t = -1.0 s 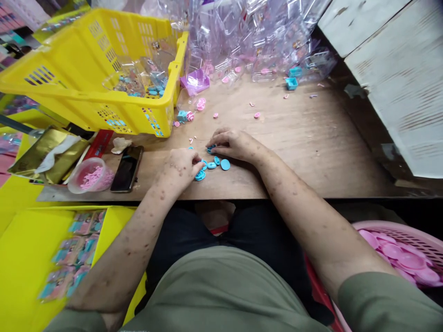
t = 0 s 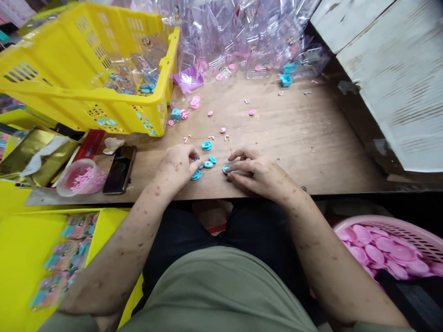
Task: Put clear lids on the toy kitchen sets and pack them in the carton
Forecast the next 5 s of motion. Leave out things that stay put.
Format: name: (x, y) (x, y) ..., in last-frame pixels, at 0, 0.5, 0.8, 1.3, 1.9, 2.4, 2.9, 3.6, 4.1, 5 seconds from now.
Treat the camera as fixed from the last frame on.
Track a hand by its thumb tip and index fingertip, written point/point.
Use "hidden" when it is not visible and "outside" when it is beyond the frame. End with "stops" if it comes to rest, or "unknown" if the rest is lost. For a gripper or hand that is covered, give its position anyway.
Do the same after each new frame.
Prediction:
small blue toy lid: (213, 160) (215, 162) (238, 155) (247, 159) (236, 159) (229, 164) hidden hidden hidden hidden
left hand: (199, 163)/(197, 162) (200, 163)/(197, 163) (201, 160)/(198, 161) (206, 161)/(201, 162) (204, 163)/(201, 164) (203, 165)/(199, 165) (204, 167)/(202, 165) (202, 170)/(199, 171) (204, 170)/(202, 171) (204, 168)/(196, 148)
right hand: (230, 174)/(224, 174) (212, 166)/(207, 165) (234, 164)/(229, 151) (238, 167)/(243, 156) (235, 164)/(231, 151) (230, 166)/(223, 162) (226, 172)/(219, 170) (227, 170)/(219, 170) (228, 170)/(219, 165) (213, 142)/(206, 139)

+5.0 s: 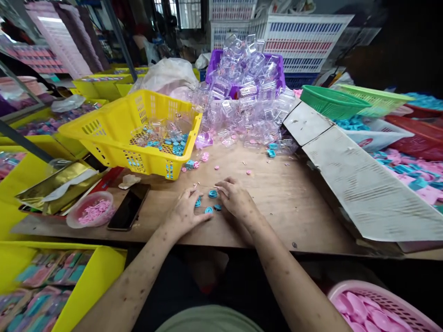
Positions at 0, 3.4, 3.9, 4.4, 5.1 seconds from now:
round blue toy dish: hidden hidden hidden (207, 269) (212, 239)
left hand: (207, 212)/(202, 193) (180, 164)/(175, 162) (199, 190)/(204, 190) (199, 212)/(198, 200) (211, 246)/(214, 244)
right hand: (218, 190)/(212, 187) (214, 213)/(211, 207) (220, 205)/(215, 200) (219, 203)/(217, 197) (218, 203)/(223, 201)

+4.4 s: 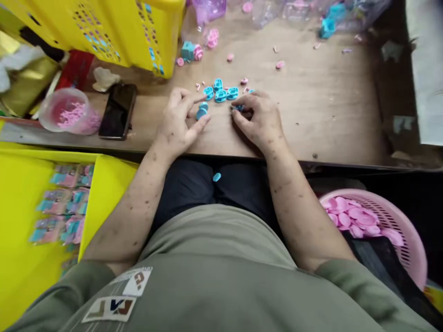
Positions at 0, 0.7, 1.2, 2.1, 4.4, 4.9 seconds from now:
yellow plastic basket: (104, 28) (104, 28) (104, 28) (104, 28) hidden outside
round blue toy dish: (217, 176) (223, 149) (219, 132) stops
left hand: (207, 117)/(204, 103) (221, 155)/(225, 153) (203, 117)/(204, 117) (164, 81)/(168, 90) unknown
right hand: (232, 112)/(230, 105) (234, 104)/(239, 106) (224, 122)/(225, 121) (221, 132)/(218, 134) unknown

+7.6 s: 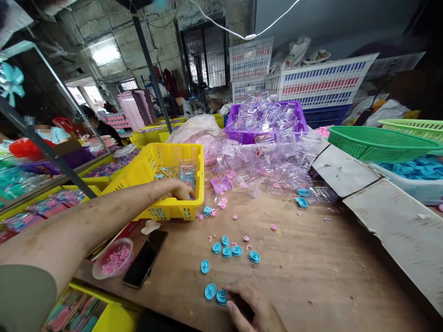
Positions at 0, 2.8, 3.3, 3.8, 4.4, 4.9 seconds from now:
handful of blue toy dishes: hidden hidden hidden (178, 177) (186, 275) (175, 276)
right hand: (228, 304)/(221, 297) (229, 302)/(220, 297) (230, 301)/(221, 294) (231, 297)/(224, 290) (221, 306)/(217, 284) (213, 273)/(207, 261)

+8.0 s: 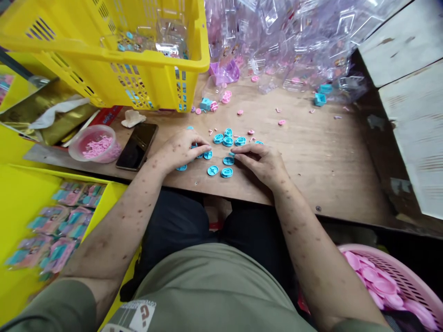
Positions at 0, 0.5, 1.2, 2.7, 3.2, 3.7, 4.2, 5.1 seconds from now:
bunch of assembled blue toy pieces: hidden hidden hidden (232, 140) (232, 140) (237, 152) (236, 160) (279, 144)
left hand: (209, 148)/(208, 151) (209, 149)/(208, 151) (209, 153)/(214, 149) (189, 126)/(193, 126) (224, 158)/(229, 134) (230, 140)/(238, 129) (212, 163)/(217, 153) (213, 171)/(217, 172)
right hand: (232, 156)/(231, 152) (231, 156)/(231, 153) (229, 158)/(227, 158) (232, 165)/(226, 153) (252, 145)/(244, 135) (219, 180)/(248, 128) (222, 170)/(229, 142) (288, 120)/(281, 132)

